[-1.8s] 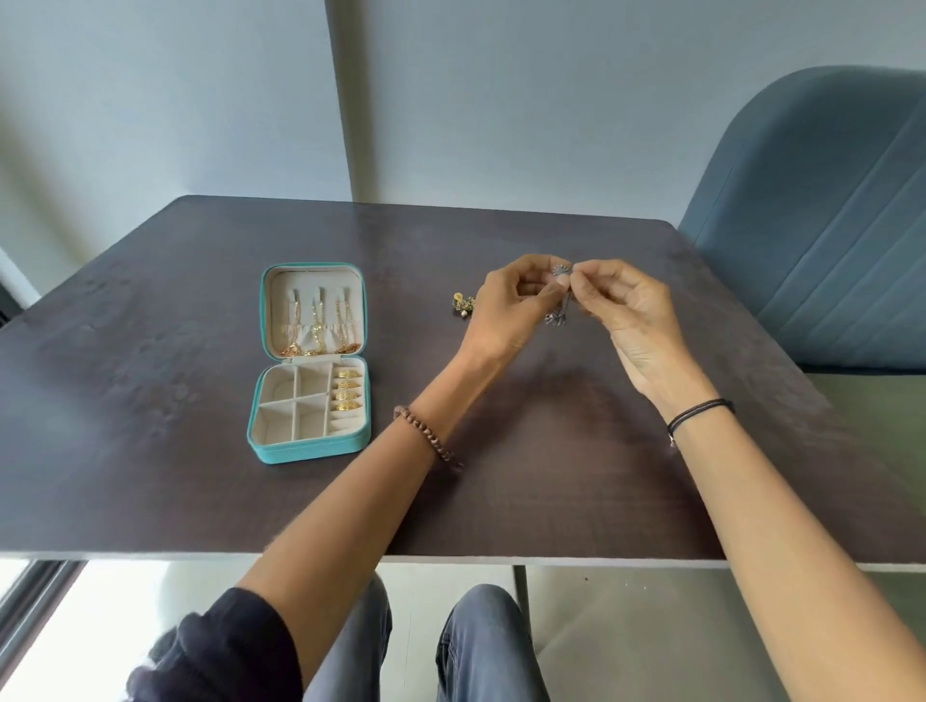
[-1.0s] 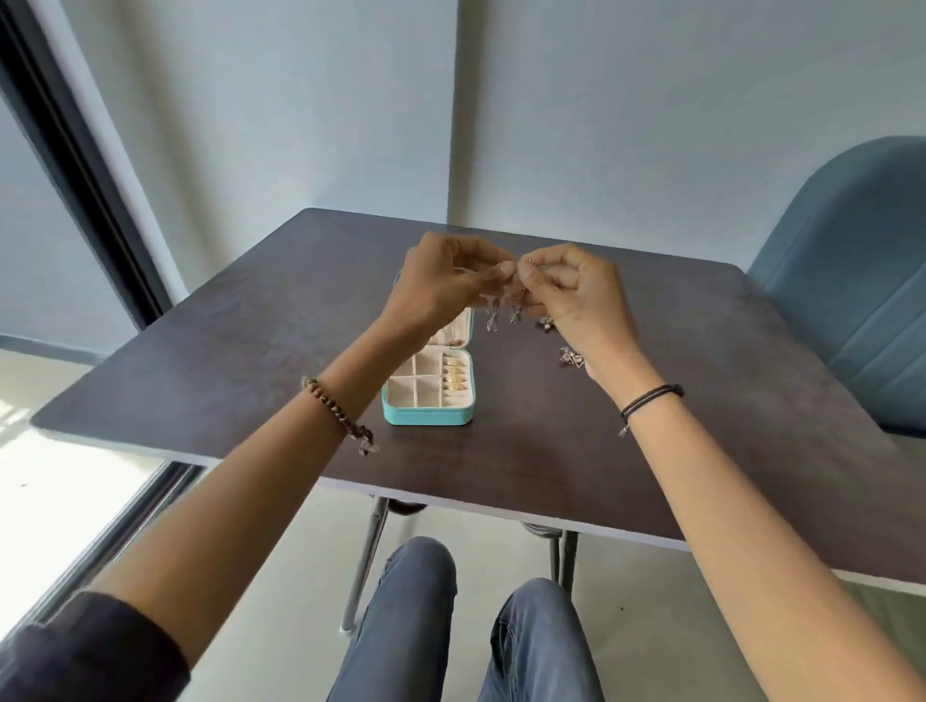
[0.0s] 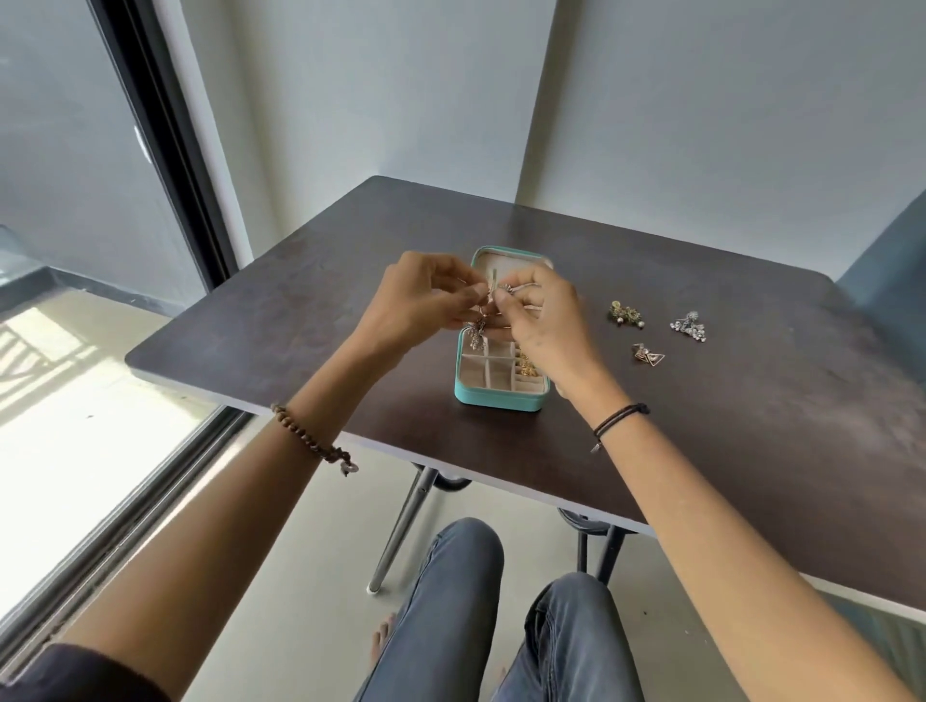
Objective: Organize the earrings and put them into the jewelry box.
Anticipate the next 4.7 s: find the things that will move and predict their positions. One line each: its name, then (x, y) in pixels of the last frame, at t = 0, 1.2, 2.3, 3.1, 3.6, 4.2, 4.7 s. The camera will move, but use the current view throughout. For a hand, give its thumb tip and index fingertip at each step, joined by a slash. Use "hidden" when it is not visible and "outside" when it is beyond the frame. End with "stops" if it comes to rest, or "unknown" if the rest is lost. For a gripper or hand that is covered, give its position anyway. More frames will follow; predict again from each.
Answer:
dark silver dangling earrings: (482, 323) (473, 341) hidden (471, 345) (471, 345) (471, 345) hidden
small triangular earrings: (647, 355) (647, 355) (647, 355) hidden hidden (636, 353) (594, 358)
left hand: (484, 289)/(480, 290) (465, 332)/(470, 326) (546, 333)/(552, 314) (642, 347)/(639, 343) (633, 348)/(633, 347) (634, 359)/(633, 347) (589, 351)/(587, 342)
right hand: (493, 289)/(497, 285) (488, 337)/(476, 330) (557, 338)/(551, 331) (660, 352)/(660, 345) (654, 362)/(653, 357) (653, 359)/(639, 349) (604, 353)/(596, 345)

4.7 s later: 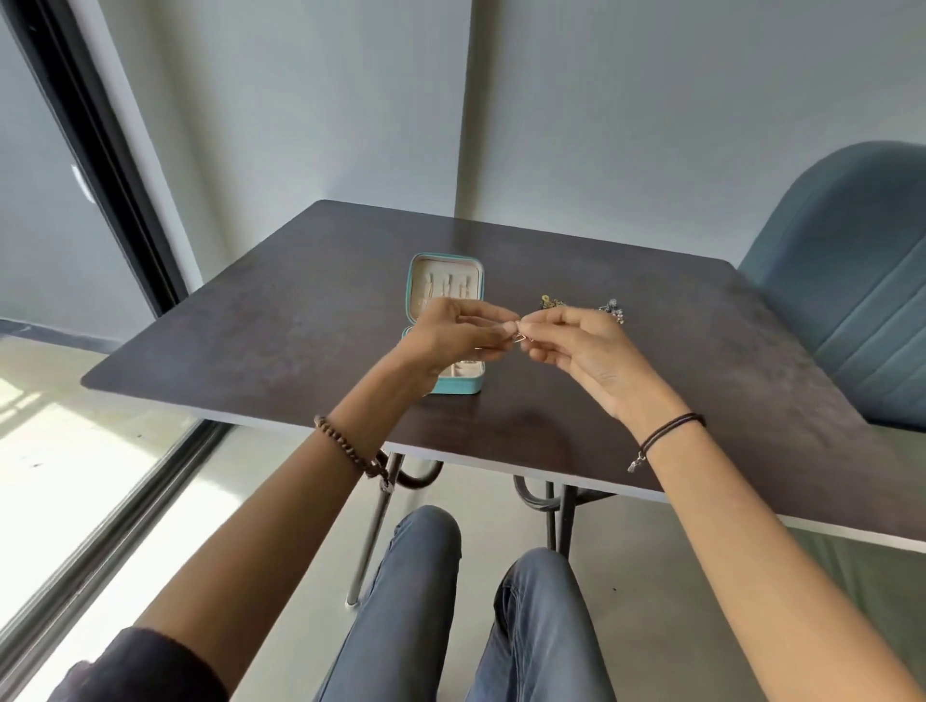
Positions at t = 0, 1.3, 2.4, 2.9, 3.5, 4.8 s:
small triangular earrings: (518, 339) (461, 321) (440, 335) (447, 333) hidden (438, 346)
left hand: (512, 332)/(512, 326) (456, 323)/(451, 318) (437, 331)/(432, 324) (439, 315)/(433, 321) (537, 301)/(531, 313) (609, 307)/(608, 307)
right hand: (525, 333)/(521, 329) (469, 322)/(469, 310) (437, 337)/(440, 326) (455, 333)/(450, 322) (539, 314)/(541, 310) (625, 310)/(612, 304)

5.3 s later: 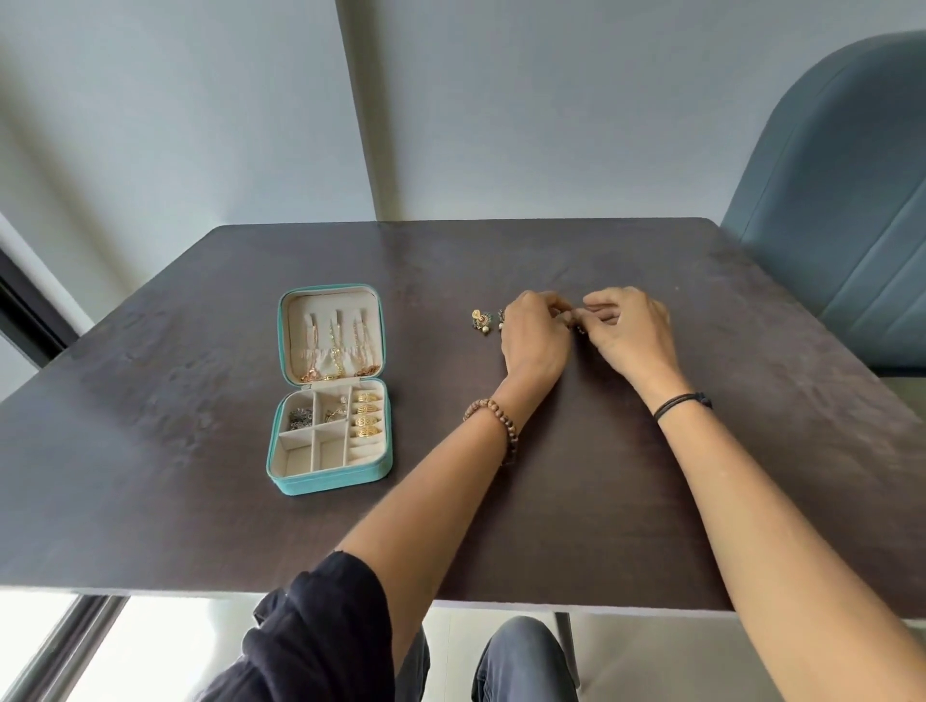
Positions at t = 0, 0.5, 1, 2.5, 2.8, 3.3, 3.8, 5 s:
silver beaded earrings: (577, 323) (578, 324) (596, 329) (397, 375) (345, 394) (285, 420) (288, 428) (281, 443)
left hand: (561, 314)/(568, 312) (561, 305)/(565, 299) (579, 313)/(580, 310) (383, 325)/(385, 326) (334, 351)/(332, 352) (271, 374)/(277, 376) (266, 408)/(279, 388) (262, 447)/(270, 436)
right hand: (579, 311)/(585, 302) (584, 307)/(576, 308) (609, 309)/(602, 305) (401, 319)/(417, 318) (356, 339)/(361, 336) (298, 372)/(310, 366) (306, 404)/(304, 390) (295, 437)/(295, 427)

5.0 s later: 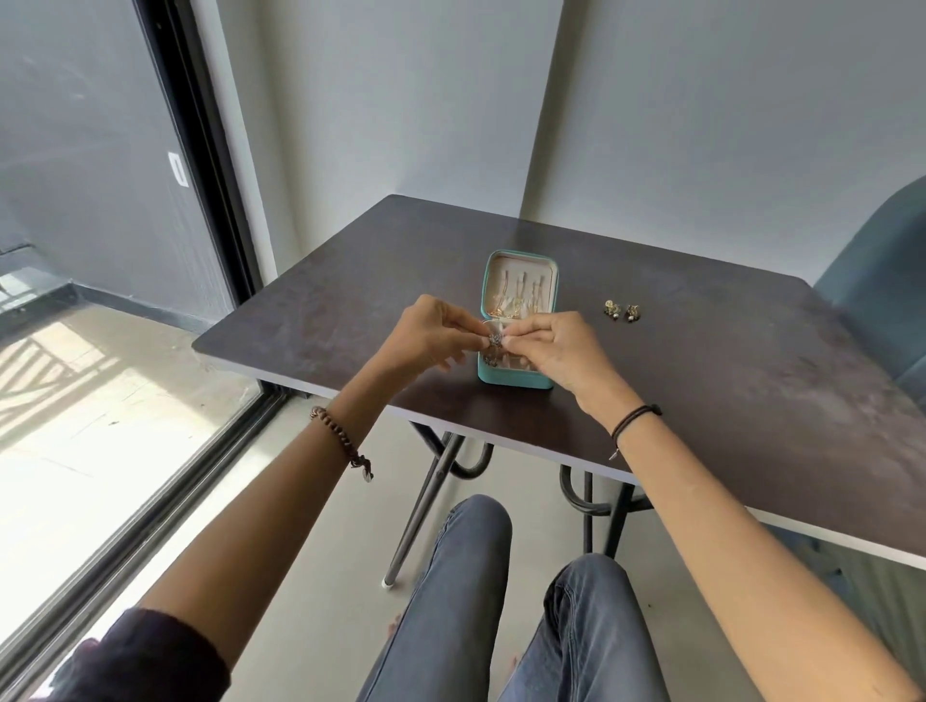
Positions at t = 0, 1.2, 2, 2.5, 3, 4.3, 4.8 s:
gold bell earrings: (622, 311) (622, 311) hidden hidden (624, 317) (666, 343) (665, 344)
left hand: (484, 343)/(486, 338) (496, 330)/(495, 330) (643, 308)/(625, 299) (632, 310)/(615, 307) (631, 319)/(620, 311) (665, 333)/(657, 335) (664, 340)/(657, 336)
right hand: (505, 342)/(504, 337) (521, 339)/(518, 334) (642, 309)/(651, 300) (636, 314)/(630, 307) (628, 321)/(631, 310) (666, 322)/(675, 328) (665, 323)/(674, 332)

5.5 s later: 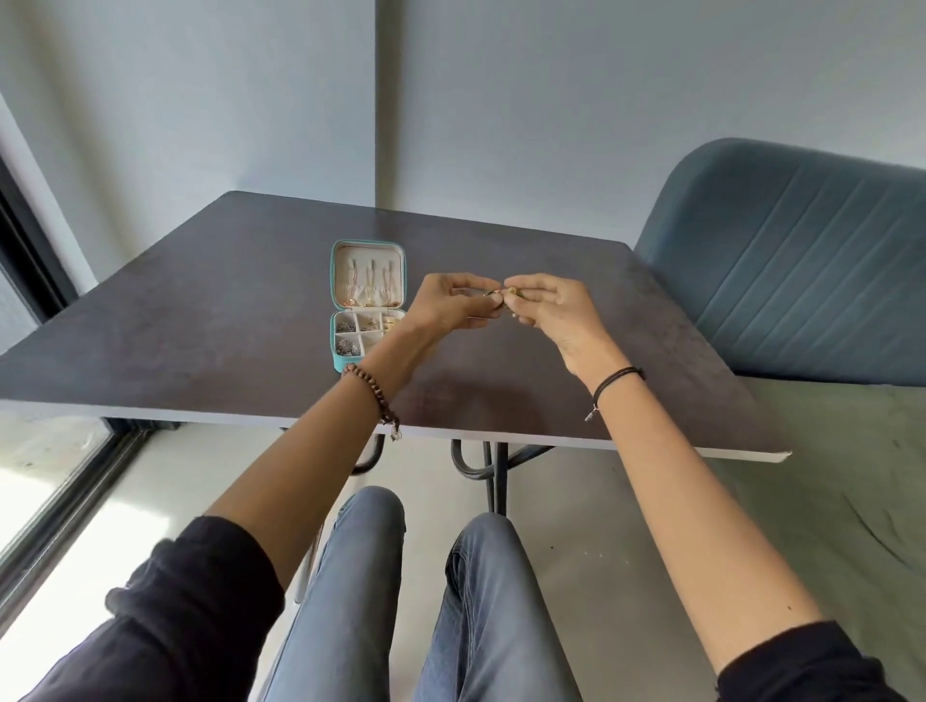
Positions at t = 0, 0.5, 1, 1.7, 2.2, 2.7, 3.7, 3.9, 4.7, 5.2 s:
gold bell earrings: (503, 294) (502, 294) (500, 296) (506, 298) (496, 300) (461, 294) (365, 330) stops
left hand: (500, 302)/(498, 295) (495, 315)/(496, 285) (495, 314)/(497, 295) (501, 298)/(499, 295) (490, 288)/(488, 285) (450, 286)/(450, 282) (355, 316)/(351, 308) (355, 317)/(351, 309) (355, 316)/(354, 307) (367, 317)/(368, 309)
right hand: (507, 298)/(506, 287) (503, 302)/(507, 286) (500, 303)/(505, 292) (508, 292)/(513, 286) (505, 291)/(509, 284) (473, 291)/(474, 280) (376, 337)/(372, 327) (375, 340)/(373, 328) (376, 340)/(374, 333) (369, 323)/(372, 306)

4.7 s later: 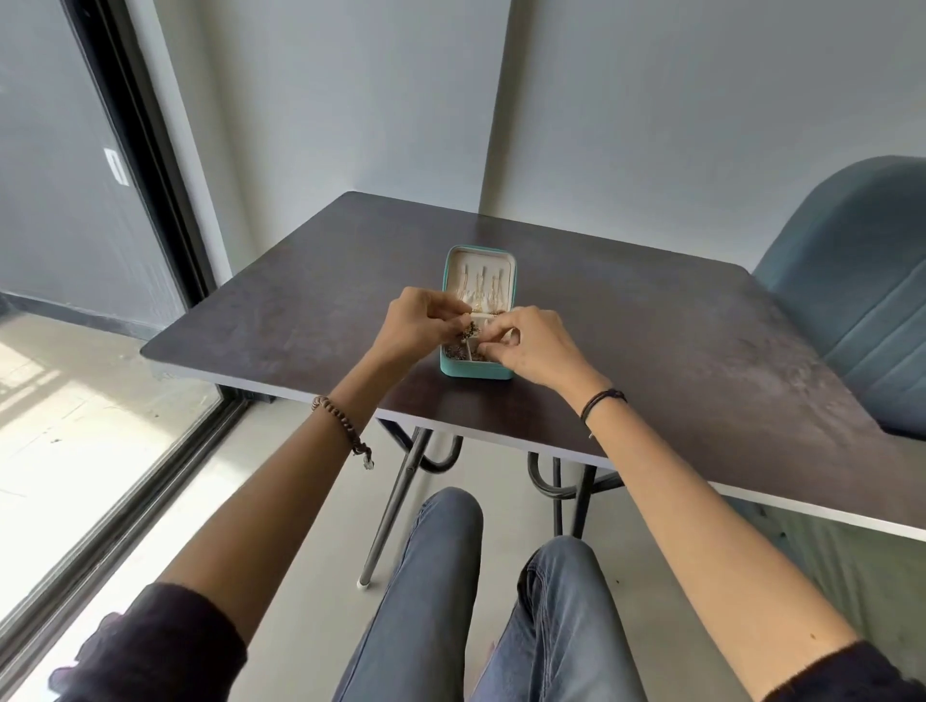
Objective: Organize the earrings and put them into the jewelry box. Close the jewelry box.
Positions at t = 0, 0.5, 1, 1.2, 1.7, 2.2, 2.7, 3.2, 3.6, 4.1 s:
teal jewelry box: (477, 317) (477, 317) (477, 317) (477, 317) (477, 317) (482, 319) (550, 326) (553, 326) (556, 324) (558, 332)
gold bell earrings: (472, 336) (477, 340) (476, 347) (552, 357) stops
left hand: (466, 322)/(466, 312) (480, 324)/(482, 316) (463, 330)/(463, 324) (459, 330)/(461, 324) (446, 317)/(445, 311) (450, 320)/(448, 334) (516, 326)/(517, 330) (552, 396)/(511, 310) (548, 378)/(504, 302) (545, 378)/(505, 302)
right hand: (484, 347)/(482, 340) (481, 330)/(484, 313) (479, 339)/(481, 335) (487, 338)/(484, 337) (496, 327)/(499, 329) (519, 336)/(513, 334) (582, 347)/(574, 343) (589, 275)/(589, 284) (598, 244)/(594, 287) (606, 294)/(600, 294)

